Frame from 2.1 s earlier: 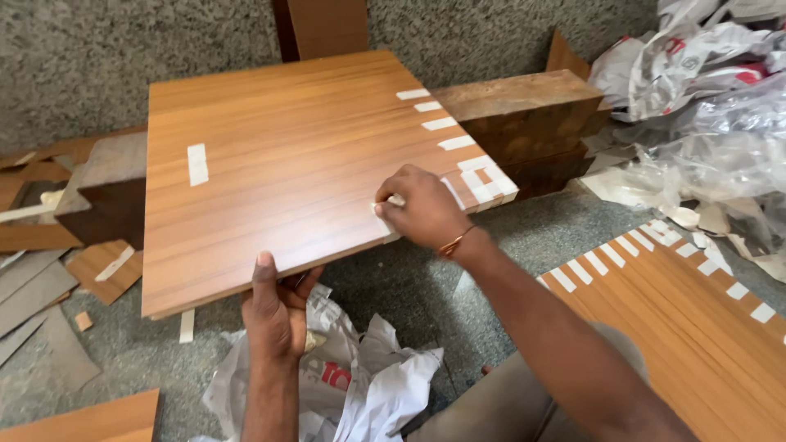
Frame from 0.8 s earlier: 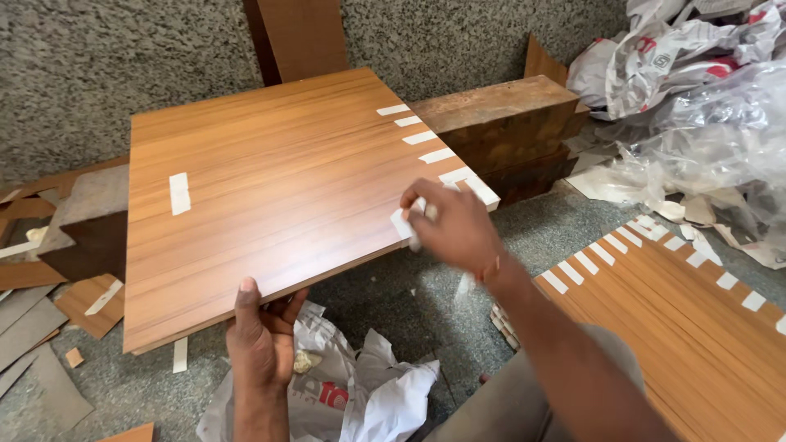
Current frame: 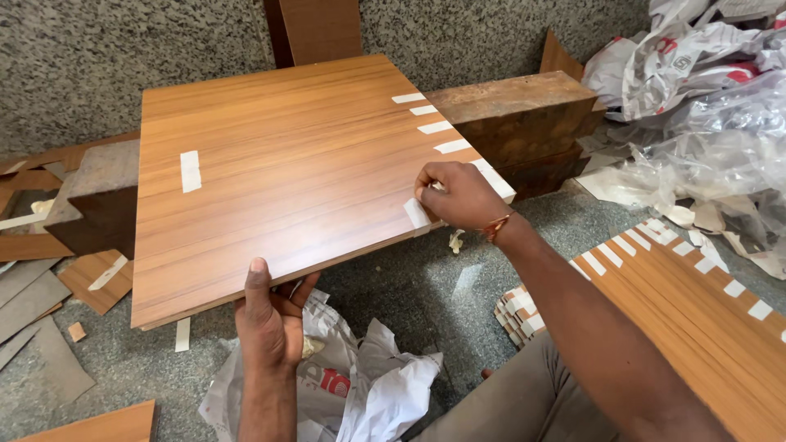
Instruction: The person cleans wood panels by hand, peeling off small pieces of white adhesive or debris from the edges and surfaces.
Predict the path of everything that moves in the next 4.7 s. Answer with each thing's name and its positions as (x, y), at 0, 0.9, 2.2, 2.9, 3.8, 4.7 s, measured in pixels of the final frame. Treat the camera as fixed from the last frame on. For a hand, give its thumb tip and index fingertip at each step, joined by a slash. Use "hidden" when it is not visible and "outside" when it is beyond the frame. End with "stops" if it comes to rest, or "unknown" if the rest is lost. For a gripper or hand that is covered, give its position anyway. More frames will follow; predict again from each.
wood-grain laminate panel: (302, 178) (299, 178) (319, 174) (319, 174) (342, 169) (359, 165)
crumpled white tape scrap: (436, 187) (417, 190) (357, 315) (382, 306) hidden hidden
white tape strip: (416, 214) (412, 219) (404, 227) (404, 227) (410, 238) (417, 235)
left hand: (257, 267)/(268, 255) (256, 266)/(268, 255) (358, 298)/(375, 302) (352, 298)/(377, 300) (398, 230)/(404, 225) (411, 223)/(399, 221)
right hand: (420, 194)/(420, 194) (413, 197)/(420, 199) (387, 336)/(367, 305) (379, 333)/(380, 318) (447, 218)/(416, 222) (529, 206)/(463, 193)

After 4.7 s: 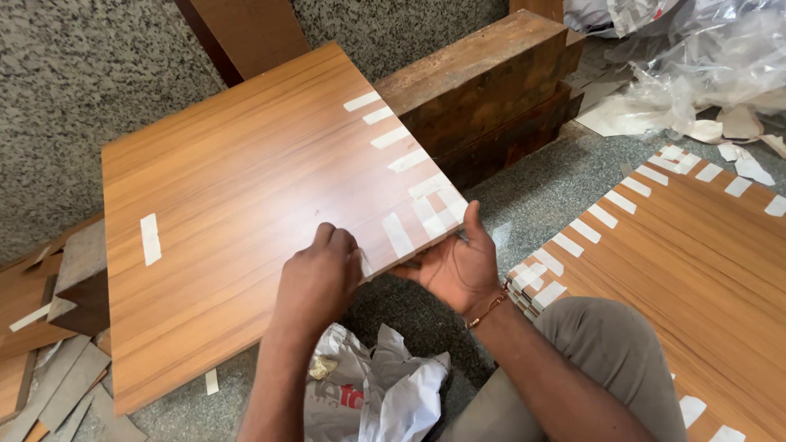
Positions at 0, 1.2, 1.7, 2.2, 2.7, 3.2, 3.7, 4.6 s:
white tape strip: (365, 262) (369, 272) (371, 270) (377, 271) (372, 272) (371, 274) (380, 305) hidden
left hand: (356, 250)/(345, 249) (354, 281)/(359, 281) (365, 275)/(363, 274) (362, 268)/(360, 264) (355, 275)/(356, 272) (358, 268)/(363, 269) (373, 308)/(376, 299) (386, 212)/(385, 209)
right hand: (478, 199)/(410, 199) (477, 186)/(416, 189) (456, 194)/(414, 193) (447, 200)/(412, 196) (450, 201)/(411, 199) (447, 200)/(409, 200) (456, 197)/(413, 197) (464, 198)/(441, 178)

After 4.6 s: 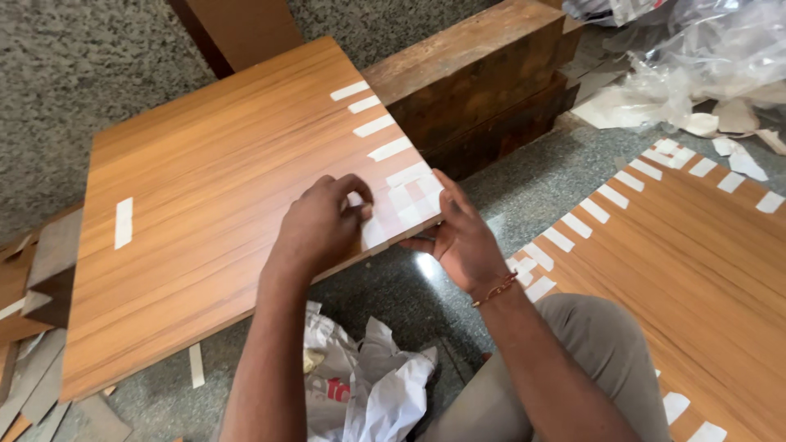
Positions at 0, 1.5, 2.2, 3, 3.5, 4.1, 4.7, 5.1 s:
wood-grain laminate panel: (248, 206) (255, 217) (251, 211) (235, 192) (236, 201) (227, 196) (231, 196) (231, 190)
white tape strip: (371, 228) (387, 262) (403, 316) hidden hidden hidden hidden hidden
overlapping white tape strips: (420, 193) (420, 193) (420, 193) (420, 193) (420, 193) (420, 193) (402, 213) (400, 208)
left hand: (367, 206)/(367, 203) (372, 263)/(380, 256) (416, 300)/(408, 294) (352, 194)/(354, 188) (365, 278)/(373, 270) (360, 295)/(363, 291) (389, 198)/(379, 191) (385, 199)/(382, 198)
right hand: (446, 192)/(426, 172) (449, 192)/(429, 170) (442, 196)/(424, 167) (414, 221)/(403, 186) (414, 217)/(406, 185) (409, 216)/(400, 184) (382, 151)/(359, 161) (384, 154)/(365, 162)

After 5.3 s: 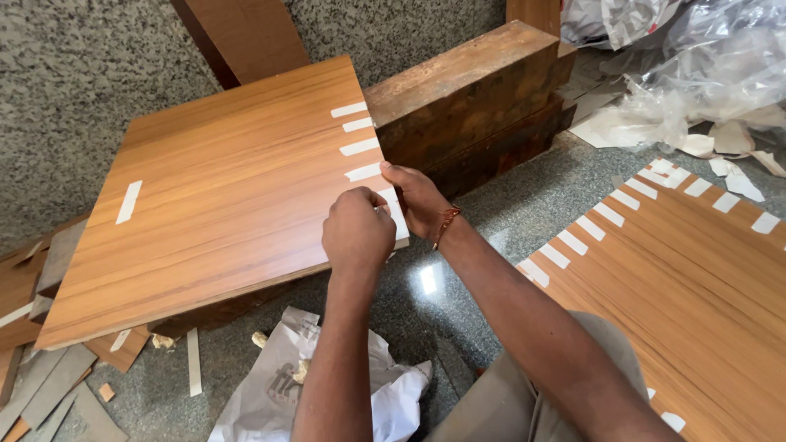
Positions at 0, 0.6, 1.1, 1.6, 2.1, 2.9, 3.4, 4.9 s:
wood-grain laminate panel: (233, 194) (232, 195) (232, 198) (240, 195) (219, 203) stops
overlapping white tape strips: (394, 215) (397, 213) (400, 242) (406, 337) (349, 299) stops
white tape strip: (378, 236) (378, 236) (378, 236) (378, 236) (362, 241) (366, 242) (369, 243) (390, 222)
left hand: (383, 207)/(382, 207) (387, 206)/(378, 205) (386, 213)/(391, 220) (386, 310)/(387, 315) (304, 257)/(345, 256) (318, 238)/(347, 243) (320, 240)/(349, 244) (323, 241)/(343, 258)
right hand: (385, 165)/(367, 173) (384, 166)/(366, 172) (387, 164)/(368, 174) (384, 163)/(365, 170) (358, 232)/(363, 227) (364, 238)/(372, 235) (364, 239)/(359, 236) (390, 200)/(391, 210)

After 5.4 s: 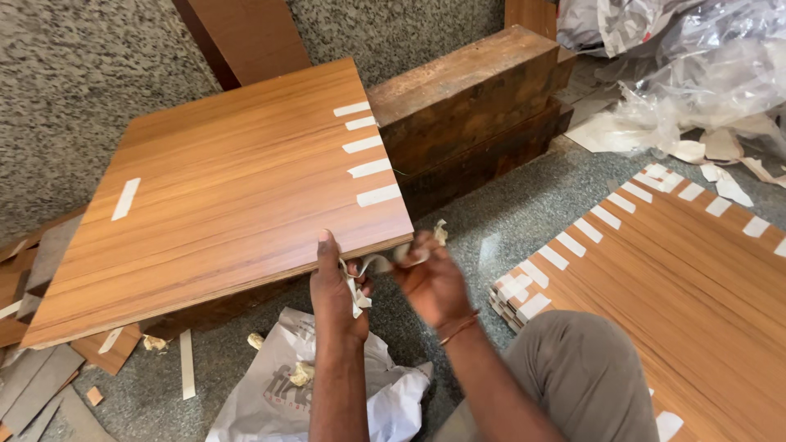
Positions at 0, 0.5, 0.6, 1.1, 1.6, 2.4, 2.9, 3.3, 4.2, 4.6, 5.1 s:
overlapping white tape strips: (357, 291) (350, 294) (348, 297) (352, 300) (384, 314) (311, 299) (340, 286) (337, 288) (330, 300) (320, 300) (329, 288)
white tape strip: (408, 254) (374, 282) (405, 274) (413, 286) (391, 327) hidden hidden hidden hidden hidden hidden
white tape strip: (378, 195) (378, 195) (378, 195) (378, 195) (378, 195) (378, 195) (351, 196) (372, 196) (414, 198) hidden hidden
left hand: (320, 235)/(345, 245) (324, 235)/(347, 250) (329, 237)/(350, 257) (329, 238)/(350, 258) (358, 292)/(362, 286) (306, 290)/(286, 274) (306, 247)/(321, 262) (305, 251)/(317, 268) (303, 254)/(309, 286) (303, 258)/(308, 269) (307, 248)/(322, 272)
right hand: (422, 246)/(420, 248) (382, 268)/(377, 264) (409, 245)/(396, 247) (444, 228)/(389, 240) (415, 251)/(374, 266) (411, 189)/(404, 187) (355, 193)/(359, 194) (360, 201)/(367, 197) (430, 176)/(431, 181) (413, 228)/(412, 229) (350, 167)/(345, 169)

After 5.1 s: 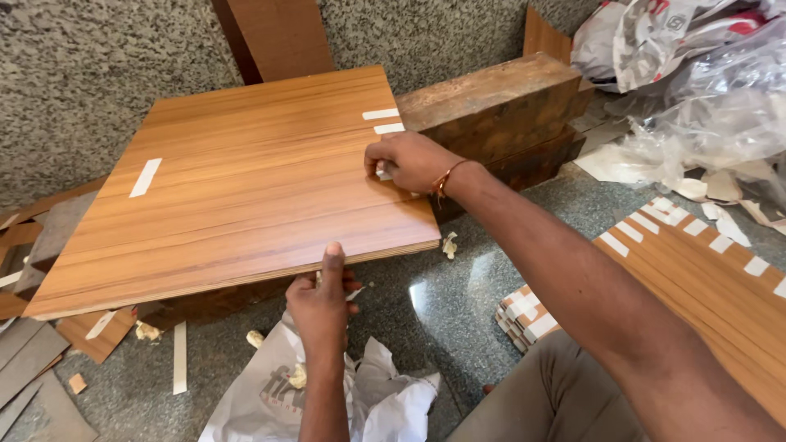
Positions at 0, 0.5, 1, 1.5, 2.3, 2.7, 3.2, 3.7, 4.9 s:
overlapping white tape strips: (354, 292) (324, 281) (317, 284) hidden hidden hidden hidden hidden hidden
white tape strip: (389, 151) (389, 151) (389, 151) (389, 151) (389, 151) (386, 153) (379, 144) (379, 144) (428, 153)
left hand: (335, 250)/(347, 275) (345, 251)/(336, 299) (337, 251)/(327, 302) (336, 252)/(337, 292) (329, 253)/(332, 293) (330, 252)/(331, 291) (330, 252)/(323, 296) (331, 252)/(322, 299) (331, 255)/(328, 295)
right hand: (382, 171)/(376, 174) (390, 167)/(384, 172) (385, 172)/(395, 178) (391, 170)/(393, 171) (440, 210)/(448, 199) (381, 157)/(371, 150) (373, 154)/(370, 150) (374, 151)/(374, 149) (421, 173)/(412, 172)

